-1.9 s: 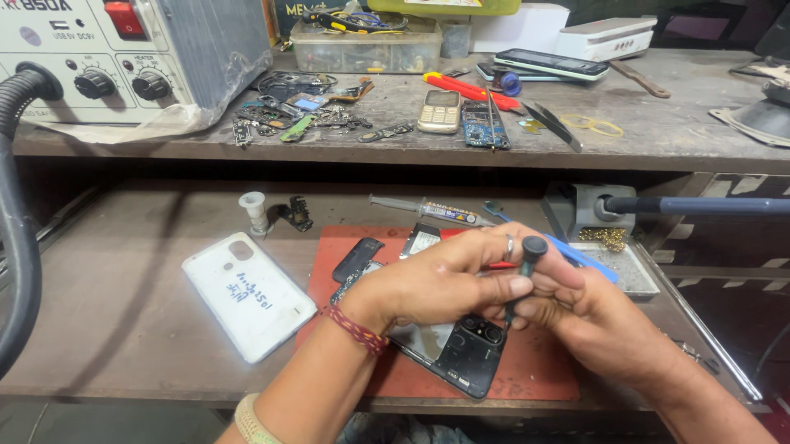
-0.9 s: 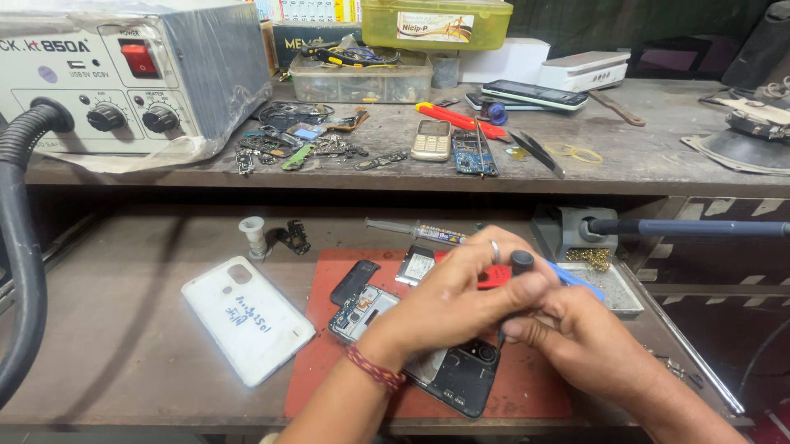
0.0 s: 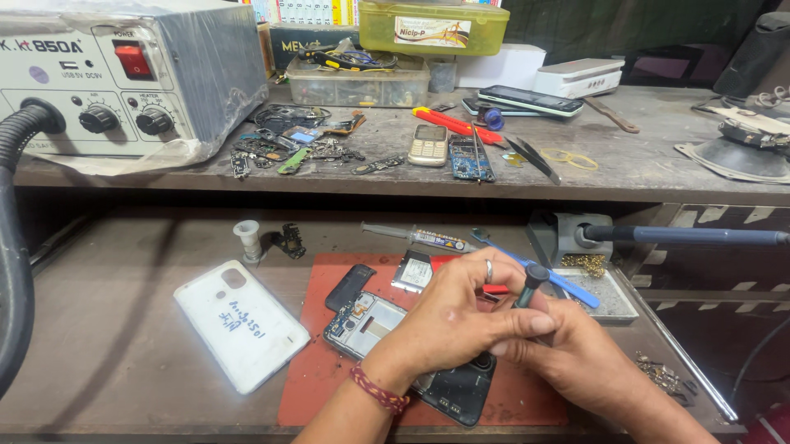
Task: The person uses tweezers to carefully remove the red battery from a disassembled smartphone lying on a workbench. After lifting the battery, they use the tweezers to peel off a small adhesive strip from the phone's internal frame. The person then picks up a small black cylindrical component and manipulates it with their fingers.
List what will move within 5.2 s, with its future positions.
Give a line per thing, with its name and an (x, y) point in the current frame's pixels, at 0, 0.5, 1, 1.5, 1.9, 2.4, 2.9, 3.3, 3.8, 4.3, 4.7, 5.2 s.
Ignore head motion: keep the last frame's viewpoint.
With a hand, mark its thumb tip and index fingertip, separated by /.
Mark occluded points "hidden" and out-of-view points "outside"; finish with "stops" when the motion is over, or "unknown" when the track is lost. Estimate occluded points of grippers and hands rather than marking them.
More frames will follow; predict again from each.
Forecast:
small black and green precision screwdriver: (521, 303) (523, 298) (520, 306) (511, 306) (517, 306) (506, 303) (511, 299) (497, 299) (511, 302) (501, 296) (510, 302) (502, 301)
left hand: (545, 322)/(515, 311) (531, 305)/(534, 303) (533, 299)/(555, 297) (534, 334)/(500, 309) (523, 268)/(553, 280) (545, 325)/(495, 294) (519, 291)/(531, 288) (526, 316)/(483, 299) (520, 288)/(540, 279) (530, 318)/(484, 294) (542, 325)/(510, 278) (525, 317)/(506, 293)
right hand: (499, 345)/(504, 321) (511, 338)/(490, 297) (517, 331)/(492, 298) (496, 336)/(498, 318) (511, 334)/(491, 329) (500, 349)/(520, 339) (504, 329)/(483, 293) (501, 340)/(484, 308) (508, 328)/(482, 299) (503, 339)/(494, 335) (497, 336)/(522, 326) (510, 330)/(488, 318)

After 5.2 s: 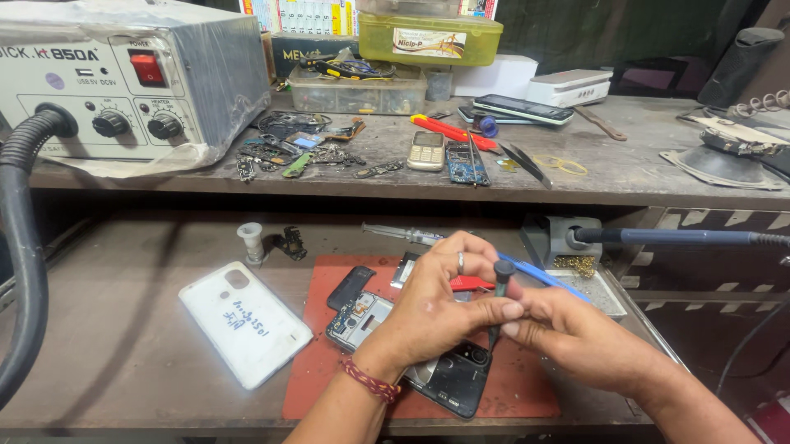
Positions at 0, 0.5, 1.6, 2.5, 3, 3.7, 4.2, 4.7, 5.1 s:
left hand: (519, 314)/(502, 292) (536, 322)/(487, 293) (529, 313)/(505, 274) (523, 320)/(466, 289) (515, 290)/(543, 271) (521, 308)/(491, 284) (507, 280)/(531, 276) (512, 299)/(485, 277) (514, 290)/(528, 278)
right hand: (504, 328)/(483, 317) (487, 340)/(508, 328) (496, 329)/(506, 333) (479, 344)/(474, 324) (501, 328)/(491, 317) (488, 341)/(489, 333) (495, 325)/(480, 331) (495, 335)/(485, 328) (502, 332)/(494, 322)

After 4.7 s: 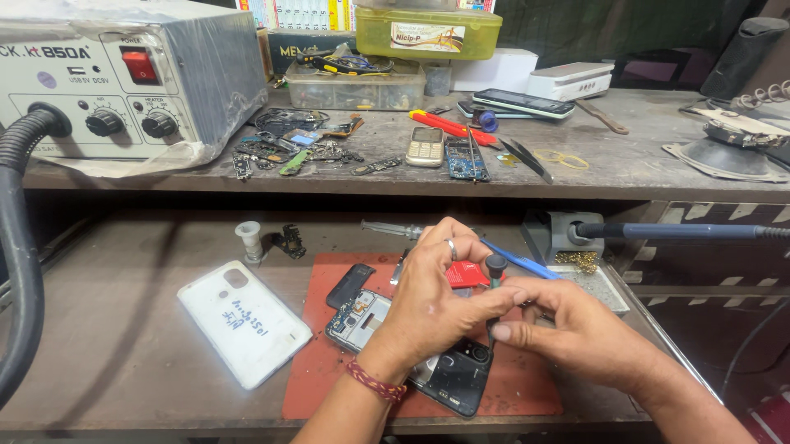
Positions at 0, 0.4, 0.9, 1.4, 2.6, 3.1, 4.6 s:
small black and green precision screwdriver: (495, 294) (507, 300) (498, 298) (498, 305) (503, 297) (475, 296) (494, 303)
left hand: (513, 296)/(486, 274) (515, 287)/(530, 275) (523, 311)/(489, 285) (510, 282)/(524, 283) (506, 294)/(525, 277) (530, 316)/(478, 295) (512, 296)/(515, 254)
right hand: (497, 333)/(487, 326) (504, 330)/(496, 320) (502, 338)/(519, 344) (495, 328)/(478, 331) (504, 324)/(474, 311) (495, 338)/(486, 323) (492, 335)/(483, 312)

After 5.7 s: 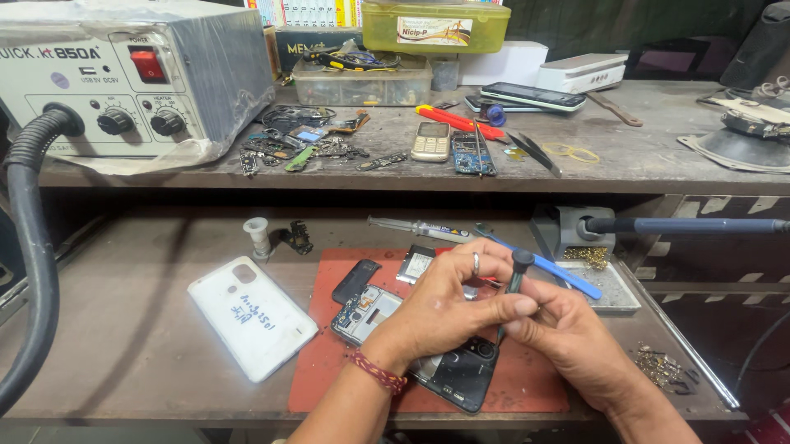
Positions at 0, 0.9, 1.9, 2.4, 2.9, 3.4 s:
small black and green precision screwdriver: (511, 294) (498, 291) (503, 292) (497, 292) (499, 288) (491, 287)
left hand: (534, 306)/(518, 294) (531, 303)/(502, 286) (520, 298)/(531, 292) (534, 318)/(481, 298) (513, 286)/(544, 275) (518, 308)/(507, 294)
right hand: (505, 322)/(486, 294) (496, 333)/(483, 320) (505, 326)/(483, 309) (495, 339)/(476, 317) (503, 320)/(484, 303) (505, 323)/(480, 299)

